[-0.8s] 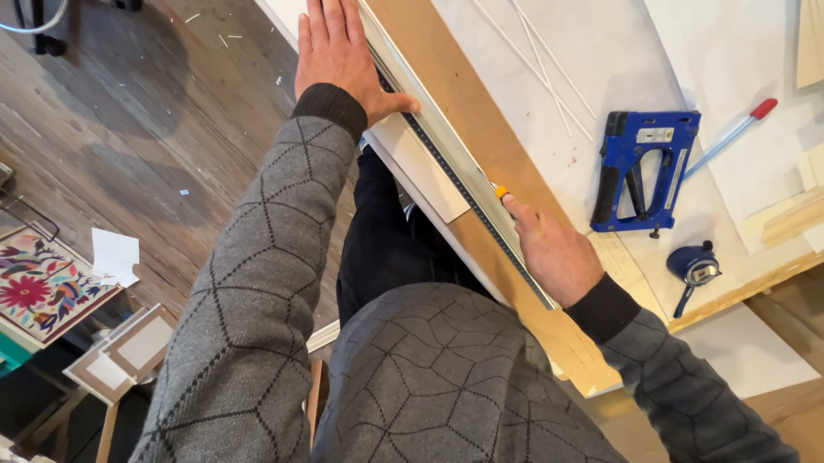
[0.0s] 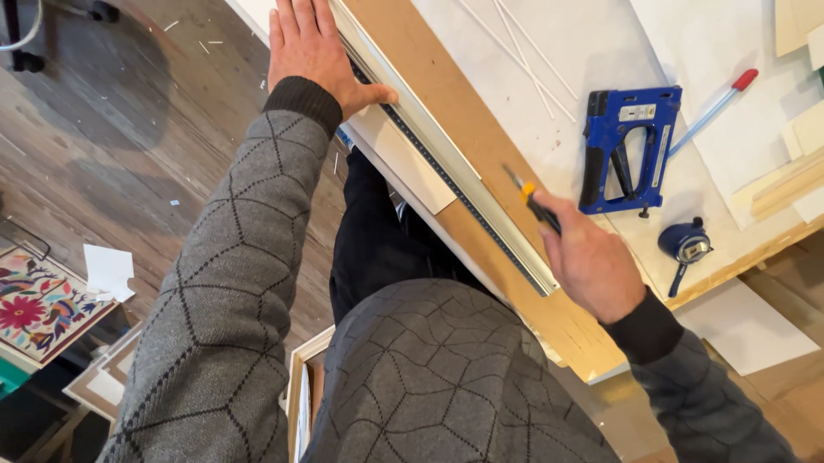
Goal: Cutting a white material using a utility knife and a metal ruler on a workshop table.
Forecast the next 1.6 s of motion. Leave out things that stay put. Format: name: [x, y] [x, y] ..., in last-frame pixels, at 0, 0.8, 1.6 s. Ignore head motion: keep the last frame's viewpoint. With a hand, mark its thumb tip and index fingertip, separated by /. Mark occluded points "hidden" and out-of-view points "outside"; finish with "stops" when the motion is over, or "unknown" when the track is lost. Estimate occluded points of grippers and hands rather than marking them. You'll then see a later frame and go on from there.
yellow and black utility knife: [537, 206] [466, 161] [528, 113]
right hand: [542, 233]/[544, 195] [472, 187]/[470, 150] [522, 142]/[547, 101]

